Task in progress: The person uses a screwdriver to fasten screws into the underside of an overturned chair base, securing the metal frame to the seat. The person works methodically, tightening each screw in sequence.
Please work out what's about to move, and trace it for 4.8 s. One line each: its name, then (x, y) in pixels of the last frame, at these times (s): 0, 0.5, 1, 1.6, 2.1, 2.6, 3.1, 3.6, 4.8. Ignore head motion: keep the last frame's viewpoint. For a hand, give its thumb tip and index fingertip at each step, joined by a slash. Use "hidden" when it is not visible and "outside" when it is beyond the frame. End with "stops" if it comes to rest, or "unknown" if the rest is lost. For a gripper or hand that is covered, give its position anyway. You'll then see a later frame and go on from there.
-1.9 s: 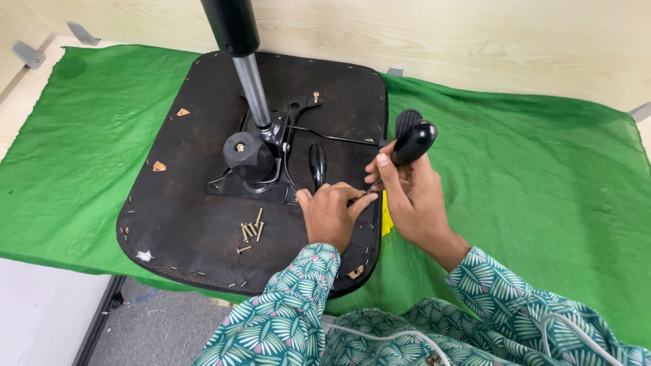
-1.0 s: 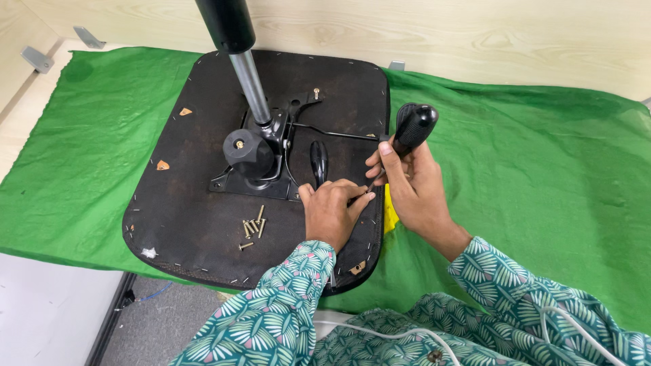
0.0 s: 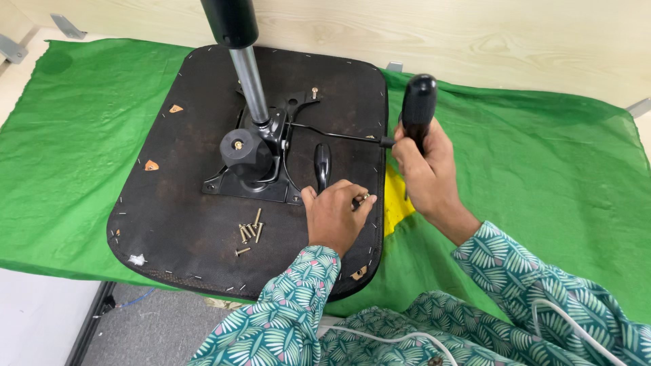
short black-handled Phillips screwdriver: (415, 127) (396, 196) (398, 196) (396, 195) (395, 195) (371, 196) (345, 202) (345, 203) (312, 177)
long black-handled flathead screwdriver: (322, 178) (322, 178) (322, 178) (322, 178) (322, 178) (332, 215) (314, 214) (326, 203) (444, 135)
left hand: (373, 199)/(365, 199) (369, 199)/(360, 198) (373, 195)/(357, 207) (372, 201)/(372, 200) (376, 190)/(361, 188) (330, 193)/(313, 172) (322, 189)/(300, 179) (334, 183)/(316, 169) (357, 199)/(362, 186)
right hand: (399, 145)/(399, 136) (377, 196)/(370, 203) (382, 198)/(374, 199) (378, 195)/(372, 199) (382, 200)/(376, 203) (358, 192)/(362, 185) (333, 197)/(349, 188) (335, 219)/(328, 205) (443, 114)/(459, 98)

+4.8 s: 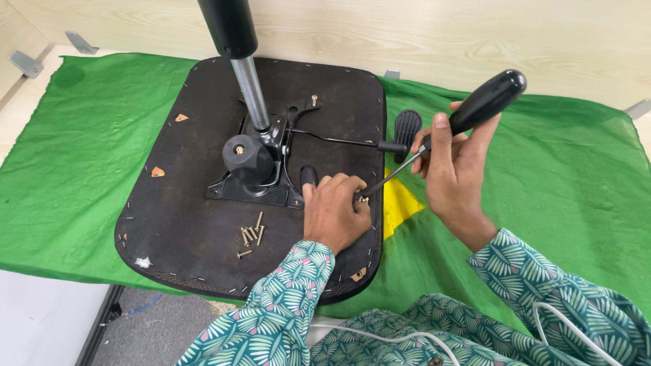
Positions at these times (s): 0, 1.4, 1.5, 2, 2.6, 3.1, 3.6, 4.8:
long black-handled flathead screwdriver: (437, 138) (410, 131) (408, 132) (412, 129) (393, 210) (400, 179) (410, 133) (420, 133)
left hand: (358, 203)/(363, 190) (372, 201)/(367, 201) stops
right hand: (440, 119)/(455, 104) (401, 137)/(410, 108) (391, 142)/(403, 116) (408, 140)/(402, 109) (373, 190)/(369, 202) (382, 163)/(384, 165) (402, 129)/(403, 110) (421, 129)/(432, 93)

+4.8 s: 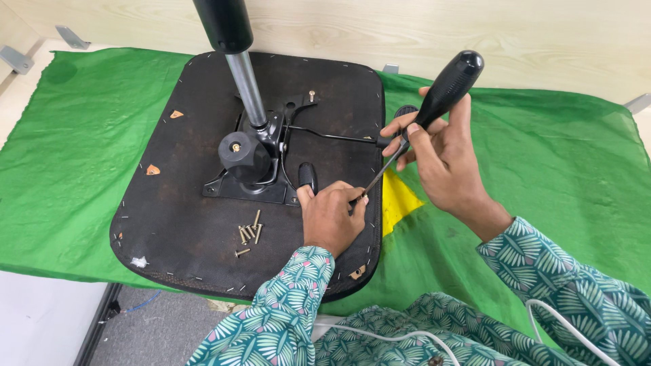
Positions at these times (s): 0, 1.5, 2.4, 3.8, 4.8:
long black-handled flathead screwdriver: (415, 130) (419, 127) (418, 131) (415, 159) (396, 212)
right hand: (416, 127)/(427, 90) (408, 122)/(426, 88) (409, 125)/(424, 91) (383, 149)/(381, 147) (371, 202)/(367, 202)

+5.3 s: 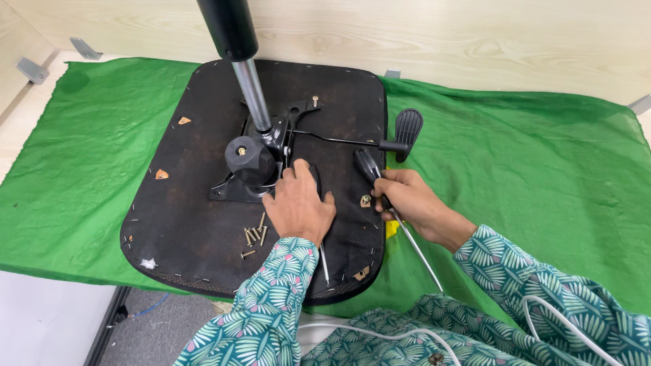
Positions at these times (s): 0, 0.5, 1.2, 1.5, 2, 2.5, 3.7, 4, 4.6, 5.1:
short black-handled Phillips screwdriver: (317, 190) (312, 191) (362, 172) (399, 142) (387, 144) (379, 146) (390, 147) (387, 148) (393, 176) (386, 178)
long black-handled flathead screwdriver: (392, 208) (335, 210) (302, 195) stops
left hand: (327, 196)/(304, 173) (324, 183)/(298, 166) (379, 171)/(361, 147) (353, 180)/(357, 165) (367, 199)/(362, 194) (368, 202)/(361, 195) (366, 201)/(363, 193) (359, 206)/(363, 191) (352, 214)/(367, 190) (362, 213)/(368, 194)
right hand: (374, 187)/(373, 194) (335, 207)/(326, 190) (363, 154)/(354, 160) (405, 122)/(407, 117) (390, 137)/(398, 118) (369, 162)/(386, 138) (380, 161)/(382, 147) (379, 159)/(385, 133) (380, 169)/(386, 157) (385, 175)/(384, 142)

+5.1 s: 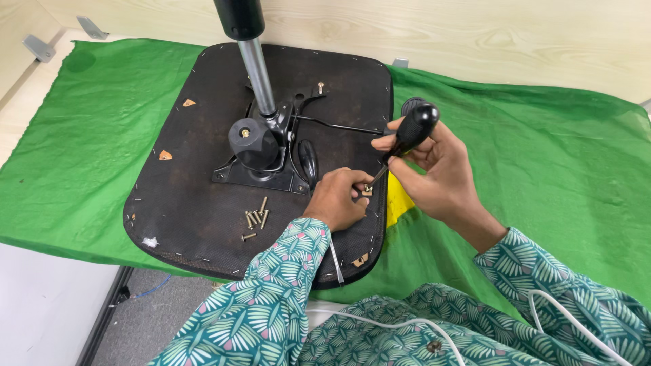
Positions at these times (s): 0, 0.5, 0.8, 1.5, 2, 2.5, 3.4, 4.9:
short black-handled Phillips screwdriver: (400, 148) (399, 149) (407, 150) (411, 177) (411, 193) (384, 194) (304, 215) (325, 190)
long black-handled flathead screwdriver: (312, 180) (312, 180) (312, 180) (312, 180) (312, 180) (312, 180) (312, 180) (306, 198)
brass screw: (367, 188) (366, 188) (367, 187) (372, 185) (359, 175) (336, 187) (244, 209) hidden
left hand: (366, 202)/(372, 183) (371, 191)/(365, 185) (375, 194)/(368, 186) (372, 190)/(371, 185) (360, 176)/(361, 162) (331, 189)/(334, 188) (243, 203)/(242, 204) (326, 208)/(304, 209)
right hand: (392, 162)/(393, 128) (385, 162)/(399, 130) (392, 162)/(392, 133) (384, 178)/(389, 181) (382, 183)/(378, 180) (351, 185)/(348, 177) (282, 208)/(278, 199) (326, 169)/(348, 149)

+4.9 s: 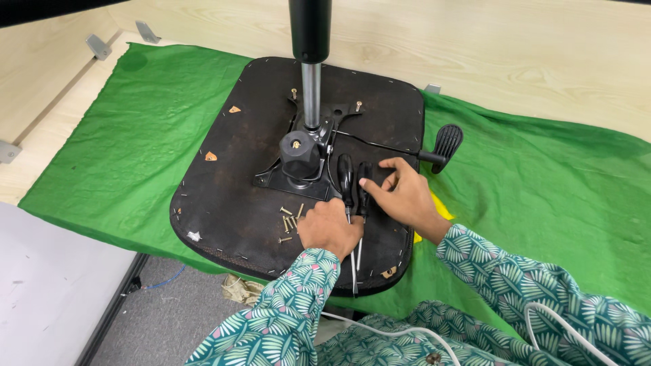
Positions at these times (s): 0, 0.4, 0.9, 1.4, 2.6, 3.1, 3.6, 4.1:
short black-handled Phillips screwdriver: (363, 202) (367, 223) (367, 223) hidden (375, 200) (382, 199) (448, 121) (491, 84)
long black-handled flathead screwdriver: (348, 207) (367, 273) (367, 273) (367, 273) (359, 194) (358, 199) (371, 200) (366, 259)
black star-shaped chair leg base: (51, 6) (51, 6) outside (174, 1) (193, 20) stops
left hand: (359, 219)/(337, 218) (381, 151)/(371, 160) outside outside (370, 188)/(362, 183) (358, 190)/(342, 181) (380, 191)/(356, 174) (416, 145)/(419, 129)
right hand: (364, 183)/(384, 166) (391, 98)/(385, 94) outside/(468, 1) outside (369, 181)/(381, 178) (368, 187)/(379, 174) (430, 125)/(443, 99) (464, 100)/(503, 69)

